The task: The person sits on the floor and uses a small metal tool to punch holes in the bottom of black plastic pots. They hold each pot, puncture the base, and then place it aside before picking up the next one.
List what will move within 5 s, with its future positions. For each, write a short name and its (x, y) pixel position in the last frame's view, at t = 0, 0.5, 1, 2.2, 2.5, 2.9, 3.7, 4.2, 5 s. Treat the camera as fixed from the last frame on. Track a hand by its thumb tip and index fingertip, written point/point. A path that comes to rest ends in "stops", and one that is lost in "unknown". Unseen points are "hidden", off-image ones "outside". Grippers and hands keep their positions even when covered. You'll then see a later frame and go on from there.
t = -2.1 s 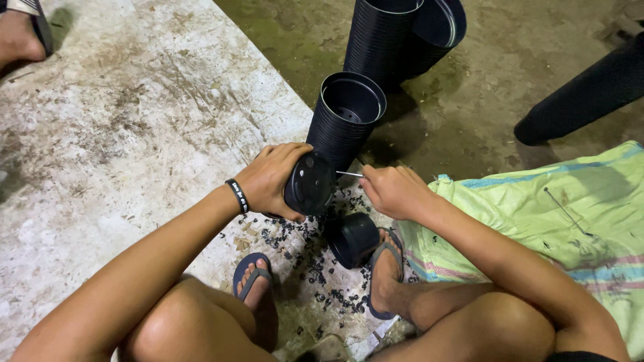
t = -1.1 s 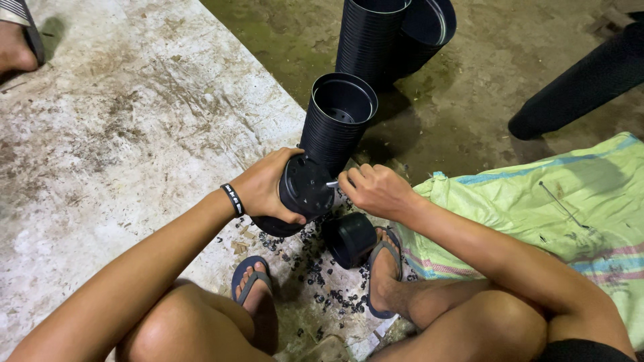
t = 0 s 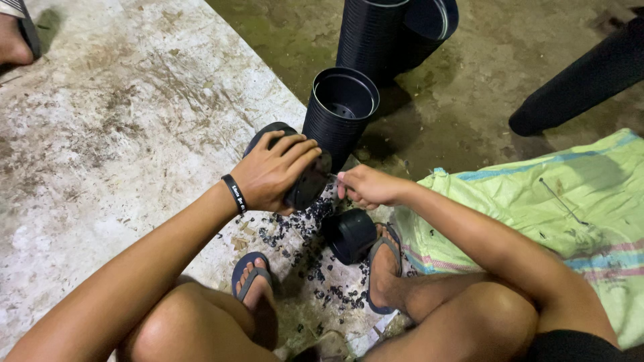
black plastic pot: (289, 168) (284, 152) (287, 149) (284, 152) (287, 162) (290, 159) (290, 177) (292, 183) (286, 157)
small metal knife: (339, 178) (338, 160) (345, 172) (341, 167) (336, 174) (342, 167) (328, 184) (319, 190) (316, 191)
left hand: (292, 204)/(317, 149) (281, 204)/(311, 140) (287, 182)/(316, 145) (286, 199)/(308, 144) (288, 206)/(312, 155) (289, 204)/(312, 148) (296, 208)/(287, 138) (300, 212)/(293, 144) (289, 199)/(312, 142)
right hand: (339, 176)/(344, 196) (340, 168)/(345, 169) (343, 164)/(342, 179) (339, 175)/(344, 172) (338, 179)/(348, 179) (345, 163)/(343, 183) (333, 191)/(338, 182) (325, 198)/(324, 181) (315, 193)/(327, 199)

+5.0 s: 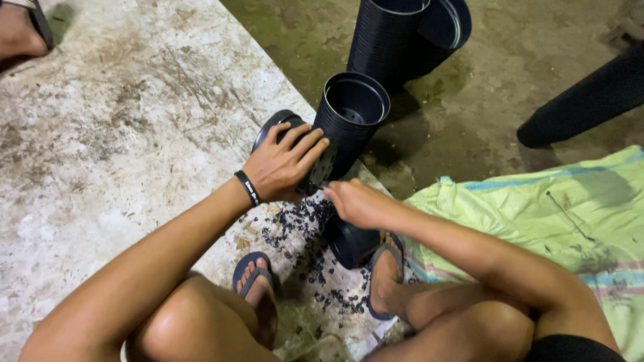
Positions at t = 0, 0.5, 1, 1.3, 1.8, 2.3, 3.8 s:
black plastic pot: (297, 153) (301, 173) (292, 150) (294, 152) (289, 141) (287, 135) (291, 140)
small metal knife: (324, 188) (327, 186) (325, 185) (328, 184) (328, 175) (332, 179) (336, 170)
left hand: (297, 196)/(324, 139) (307, 203)/(302, 131) (296, 194)/(316, 132) (301, 192)/(309, 124) (297, 186)/(309, 118) (307, 176)/(306, 112) (308, 180)/(298, 108)
right hand: (324, 190)/(335, 197) (345, 191)/(332, 174) (329, 190)/(338, 193) (336, 191)/(341, 191) (333, 183)/(338, 182) (335, 188)/(335, 186) (342, 179)/(340, 171)

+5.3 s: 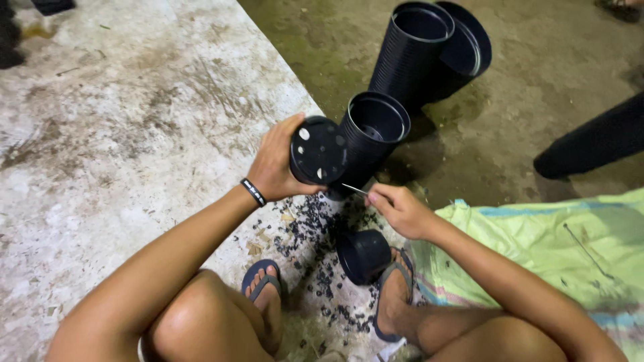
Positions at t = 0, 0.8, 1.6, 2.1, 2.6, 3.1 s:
black plastic pot: (314, 151) (310, 142) (319, 146) (313, 142) (325, 144) (332, 143)
small metal knife: (365, 193) (356, 182) (350, 190) (364, 193) (369, 189) (400, 158)
left hand: (322, 187)/(302, 115) (322, 184)/(335, 136) (331, 177)/(353, 159) (326, 164)/(286, 112) (330, 183)/(310, 105) (338, 180)/(303, 101)
right hand: (371, 200)/(371, 208) (366, 202)/(364, 181) (354, 199)/(357, 194) (371, 197)/(367, 195) (377, 194)/(371, 189) (395, 162)/(389, 170)

